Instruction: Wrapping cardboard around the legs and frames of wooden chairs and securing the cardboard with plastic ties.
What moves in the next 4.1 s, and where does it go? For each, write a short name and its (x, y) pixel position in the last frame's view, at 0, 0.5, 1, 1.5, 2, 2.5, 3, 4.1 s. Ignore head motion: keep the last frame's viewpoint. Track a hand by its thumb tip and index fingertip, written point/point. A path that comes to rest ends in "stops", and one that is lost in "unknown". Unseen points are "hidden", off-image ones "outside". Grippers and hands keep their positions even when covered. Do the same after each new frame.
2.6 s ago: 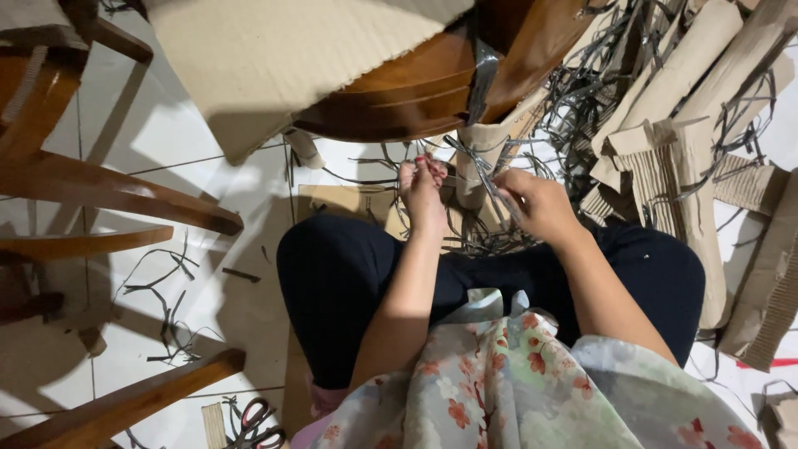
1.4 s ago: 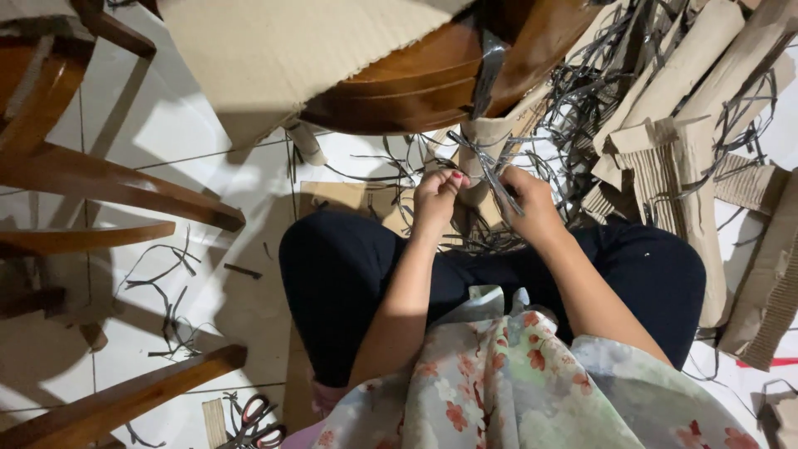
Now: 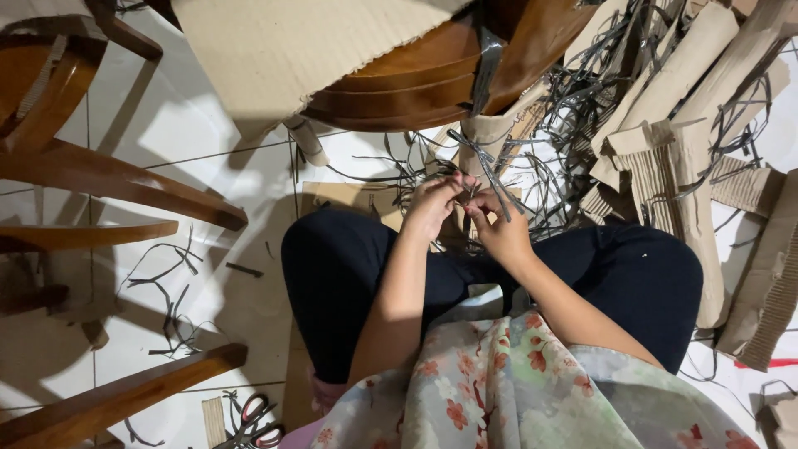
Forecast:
left hand: (468, 175)/(465, 176) (472, 175)/(472, 178) (472, 194)/(473, 181) (467, 191)/(469, 180) (462, 190)/(470, 184) (465, 186)/(461, 183) (474, 180)/(464, 181) (467, 187)/(462, 183)
right hand: (465, 207)/(470, 207) (461, 206)/(468, 205) (463, 205)/(472, 204) (466, 198)/(473, 190) (468, 190)/(475, 187) (469, 186)/(475, 189) (470, 187)/(476, 186) (468, 187)/(474, 182)

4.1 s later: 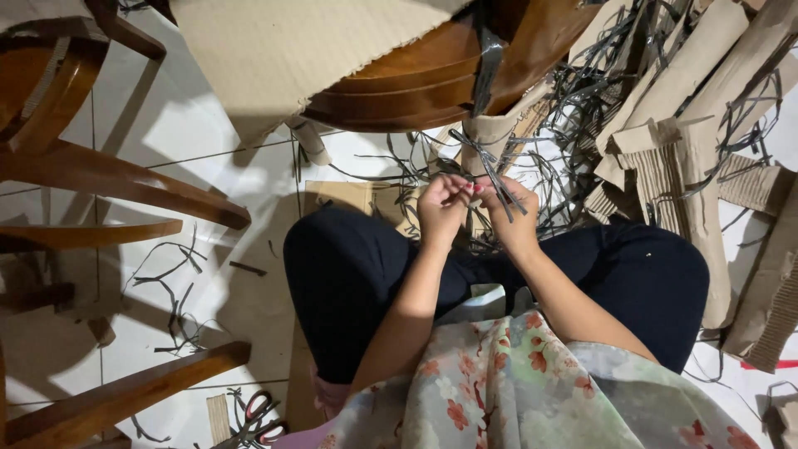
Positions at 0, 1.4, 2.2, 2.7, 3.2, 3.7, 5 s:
black plastic tie string: (473, 186) (470, 186) (476, 184) (468, 207) (466, 216) (493, 198) (492, 156)
left hand: (470, 185)/(465, 180) (467, 182)/(463, 179) (448, 164)/(446, 162) (451, 210)/(450, 199) (458, 216)/(467, 206) (469, 203)/(472, 210) (432, 179)/(430, 163)
right hand: (471, 185)/(477, 180) (466, 189)/(470, 184) (511, 202)/(509, 201) (475, 227)/(474, 223) (462, 237)/(449, 228) (526, 204)/(522, 205) (563, 143)/(564, 136)

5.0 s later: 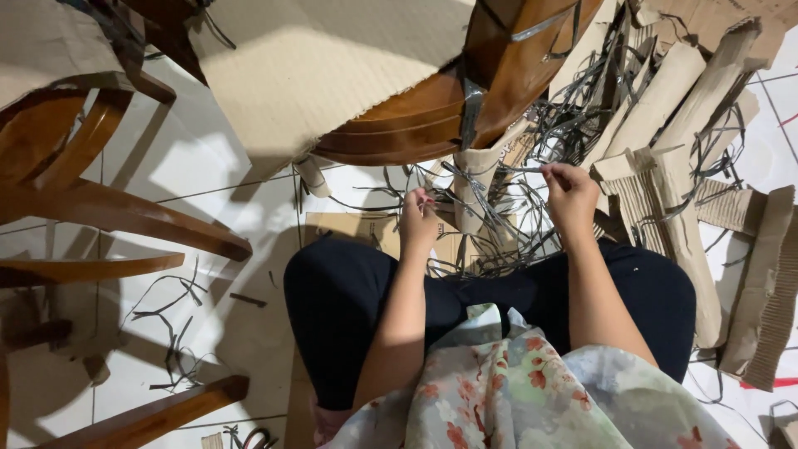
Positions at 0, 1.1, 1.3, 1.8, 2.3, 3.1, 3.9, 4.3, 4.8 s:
black plastic tie string: (480, 186) (469, 203) (475, 221) (479, 227) (481, 231) (478, 230) (466, 226) (463, 223) (470, 240)
left hand: (425, 209)/(423, 193) (443, 216)/(448, 219) (454, 238)/(461, 238) (467, 241)/(475, 244) (473, 232)/(486, 227) (470, 234)/(477, 237) (464, 224)/(455, 221) (459, 222)/(445, 210) (463, 240)/(469, 242)
right hand: (545, 172)/(546, 166) (498, 204)/(497, 198) (492, 217)/(490, 217) (498, 235)/(496, 240) (494, 254)/(490, 253) (479, 235)/(477, 230) (478, 238)/(472, 239) (476, 233)/(470, 231) (476, 237)/(474, 233)

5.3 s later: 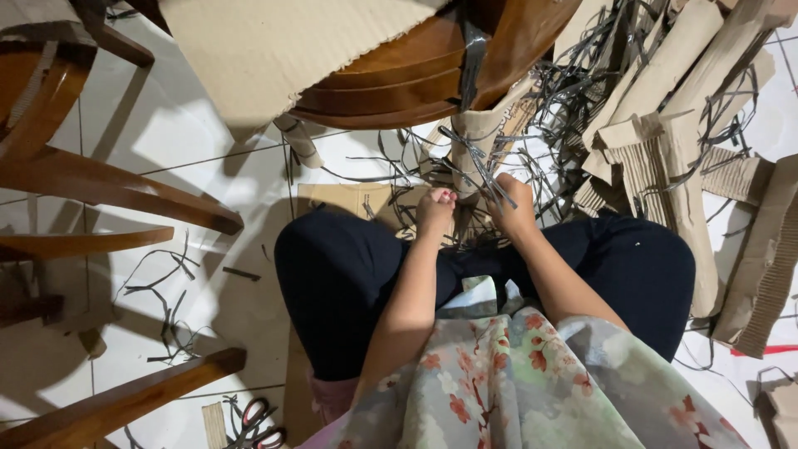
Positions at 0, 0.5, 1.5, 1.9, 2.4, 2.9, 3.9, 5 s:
left hand: (452, 199)/(456, 195) (461, 198)/(457, 193) (467, 192)/(463, 198) (460, 188)/(462, 194) (461, 195)/(455, 192) (462, 191)/(456, 192) (471, 194)/(462, 191) (463, 200)/(461, 192)
right hand: (493, 194)/(495, 192) (483, 200)/(487, 200) (473, 209)/(472, 206) (471, 210)/(470, 208) (475, 204)/(477, 203) (480, 204)/(484, 201) (469, 201)/(477, 197) (460, 202)/(462, 197)

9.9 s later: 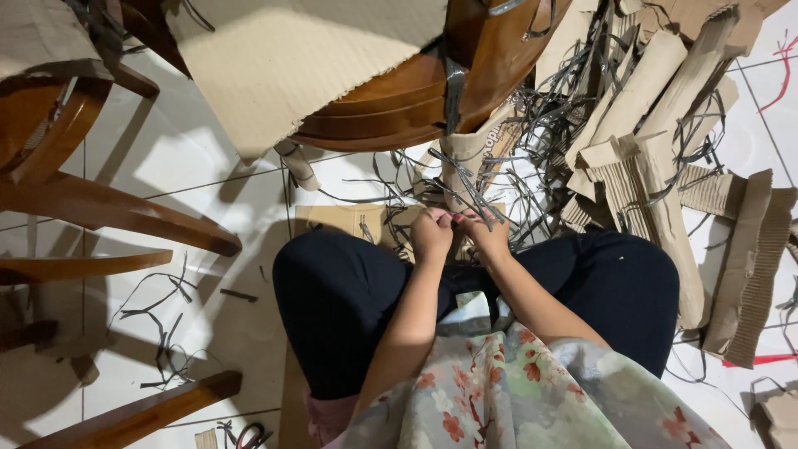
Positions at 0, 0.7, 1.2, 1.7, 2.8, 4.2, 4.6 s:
black plastic tie string: (455, 218) (465, 213) (477, 221) (486, 228) (483, 217) (451, 200) (450, 203)
left hand: (445, 217)/(447, 216) (442, 211)/(444, 212) (453, 226)/(444, 225) (475, 246)/(479, 244) (470, 239)/(475, 229) (454, 218)/(439, 185) (445, 211)/(441, 181)
right hand: (453, 217)/(467, 212) (466, 211)/(476, 206) (510, 228)/(509, 221) (507, 220)/(515, 214) (509, 209)/(503, 199) (441, 192)/(459, 170) (440, 195)/(457, 174)

